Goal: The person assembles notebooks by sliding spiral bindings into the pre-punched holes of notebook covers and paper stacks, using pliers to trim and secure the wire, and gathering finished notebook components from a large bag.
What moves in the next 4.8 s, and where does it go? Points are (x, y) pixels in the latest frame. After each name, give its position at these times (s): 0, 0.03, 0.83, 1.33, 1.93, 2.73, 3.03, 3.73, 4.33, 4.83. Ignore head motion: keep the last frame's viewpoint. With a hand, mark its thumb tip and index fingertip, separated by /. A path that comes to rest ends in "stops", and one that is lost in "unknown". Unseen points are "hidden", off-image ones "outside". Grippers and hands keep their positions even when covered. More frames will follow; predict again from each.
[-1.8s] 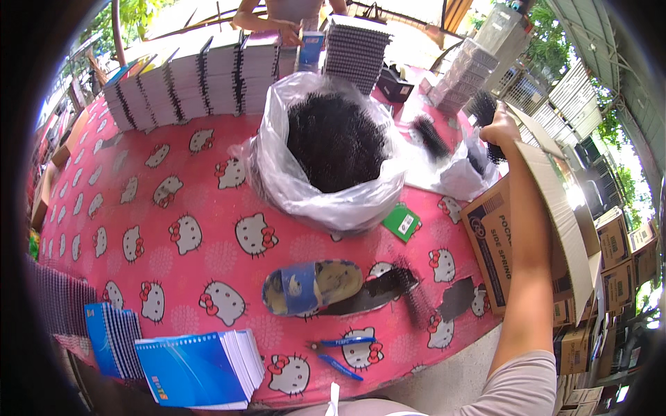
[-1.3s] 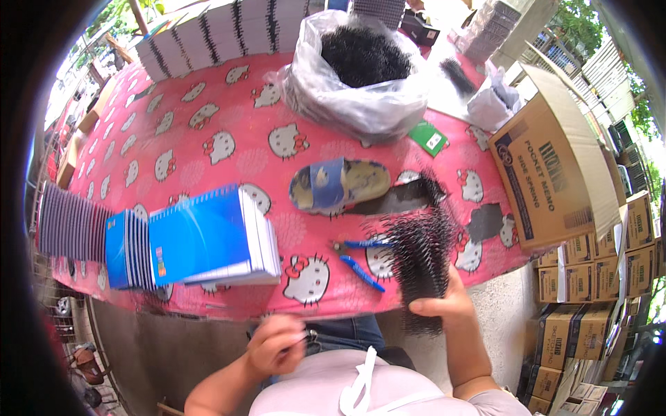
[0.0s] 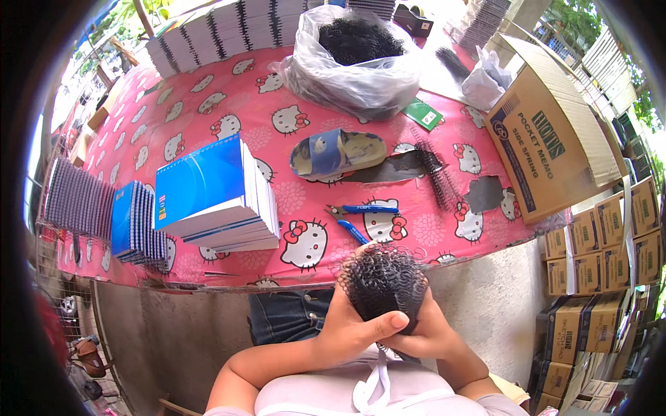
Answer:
bundle of black spiral coils: (386, 289) (384, 288) (363, 287) (360, 276) (385, 285) (368, 279) (383, 271) (439, 175) (432, 184) (432, 184)
left hand: (404, 314)/(376, 248) (403, 314)/(377, 248) (363, 292)/(371, 245) (372, 282)/(374, 252) (402, 315)/(368, 245) (397, 341)/(416, 346) (394, 334)/(420, 324) (418, 245)/(469, 225) (222, 154)/(224, 122) (232, 158)/(234, 147)
right hand: (378, 334)/(396, 262) (377, 333)/(400, 260) (359, 327)/(397, 256) (355, 319)/(389, 249) (358, 314)/(392, 247) (381, 283)/(369, 240) (370, 275)/(350, 235) (477, 190)/(457, 160) (437, 166)/(450, 163) (445, 151)/(449, 145)

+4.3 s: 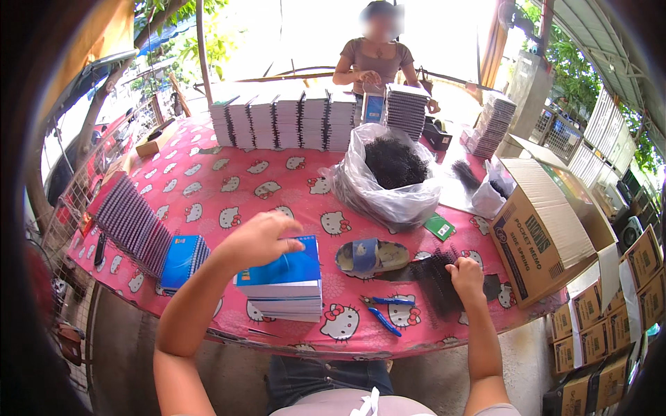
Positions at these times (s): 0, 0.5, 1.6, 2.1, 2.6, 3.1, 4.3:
blue notebook: (283, 264) (279, 262) (281, 260) (281, 264) (279, 267) (301, 266) (281, 261)
blue slide sandal: (373, 256) (373, 256) (373, 256) (373, 256) (373, 256) (373, 256) (317, 198)
single black spiral coil: hidden hidden (345, 253) (362, 238) (342, 245) (344, 237) (304, 234)
left hand: (297, 245)/(299, 221) (300, 249)/(301, 240) (299, 252)/(298, 236) (298, 261)/(298, 235) (301, 263)/(293, 247) (306, 259)/(303, 242) (271, 244)/(257, 224)
right hand: (447, 268)/(457, 266) (453, 256)/(456, 251) (326, 296)/(319, 239) (333, 250)/(328, 237) (331, 250)/(328, 240) (337, 245)/(346, 239) (331, 210)/(326, 176)

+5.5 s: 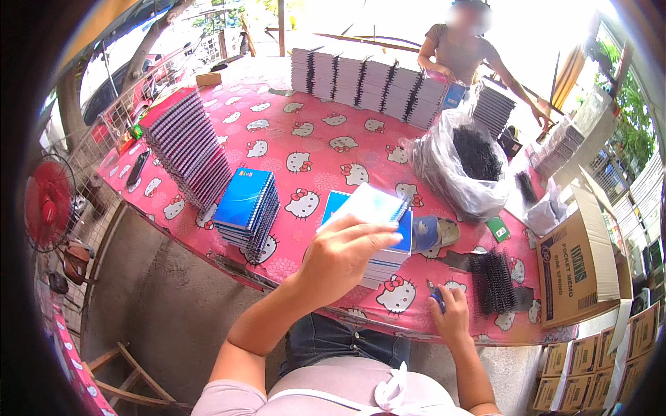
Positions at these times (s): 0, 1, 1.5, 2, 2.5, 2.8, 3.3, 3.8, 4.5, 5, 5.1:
blue notebook: (368, 213) (234, 194) (241, 195) stops
blue notebook: (349, 213) (349, 213) (349, 213) (349, 213) (349, 213) (349, 213) (349, 213) (362, 222) (386, 217) stops
blue-handled pliers: (437, 297) (459, 262) (427, 278) (431, 285) stops
single black spiral coil: (400, 211) (254, 202) (260, 199) stops
single black spiral coil: hidden hidden hidden hidden hidden hidden hidden hidden (441, 219) (448, 201) (446, 198)
left hand: (381, 245)/(387, 238) (198, 199)/(200, 210) (206, 205)/(206, 196) outside (240, 367)/(303, 335) (205, 208)/(210, 191) (224, 165)/(238, 160) (382, 205)/(382, 197) (395, 199)/(401, 179) (408, 196)/(401, 184) (406, 199)/(400, 185)
right hand: (429, 304)/(440, 288) (446, 267)/(457, 253) (417, 288)/(434, 271) (436, 286)/(441, 273) (441, 283)/(454, 266) (373, 330)/(381, 311) (498, 271)/(510, 268) (505, 256)/(510, 254) (426, 236)/(429, 187) (438, 212)/(437, 197) (437, 204)/(439, 189)

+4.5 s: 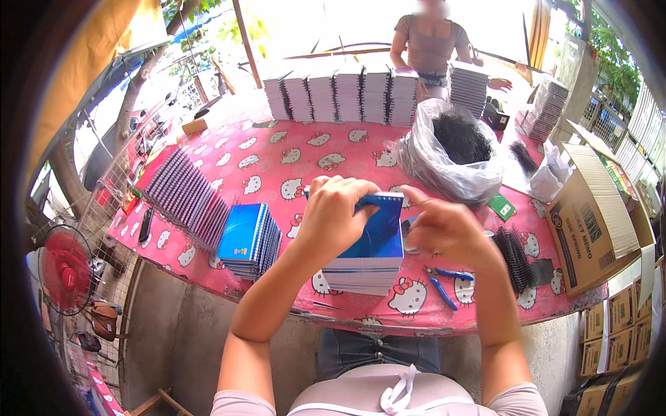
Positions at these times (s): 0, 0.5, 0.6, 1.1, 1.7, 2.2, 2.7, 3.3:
blue slide sandal: (414, 235) (414, 235) (414, 235) (414, 235) (414, 235) (414, 235) (490, 154) (421, 150)
single black spiral coil: (425, 216) (427, 197) (425, 194) (411, 201) (385, 203) (406, 213) (390, 206) (378, 207)
left hand: (375, 207)/(376, 187) (385, 202)/(375, 192) (384, 205)/(375, 193) (386, 205)/(377, 199) (387, 211)/(375, 198) (374, 221)/(369, 201) (387, 212)/(374, 202) (352, 202)/(337, 177)
right hand: (413, 236)/(405, 188) (420, 210)/(416, 195) (418, 202)/(416, 187) (413, 206)/(410, 201) (395, 204)/(404, 190) (451, 206)/(453, 195) (444, 180)/(436, 152) (420, 180)/(410, 153)

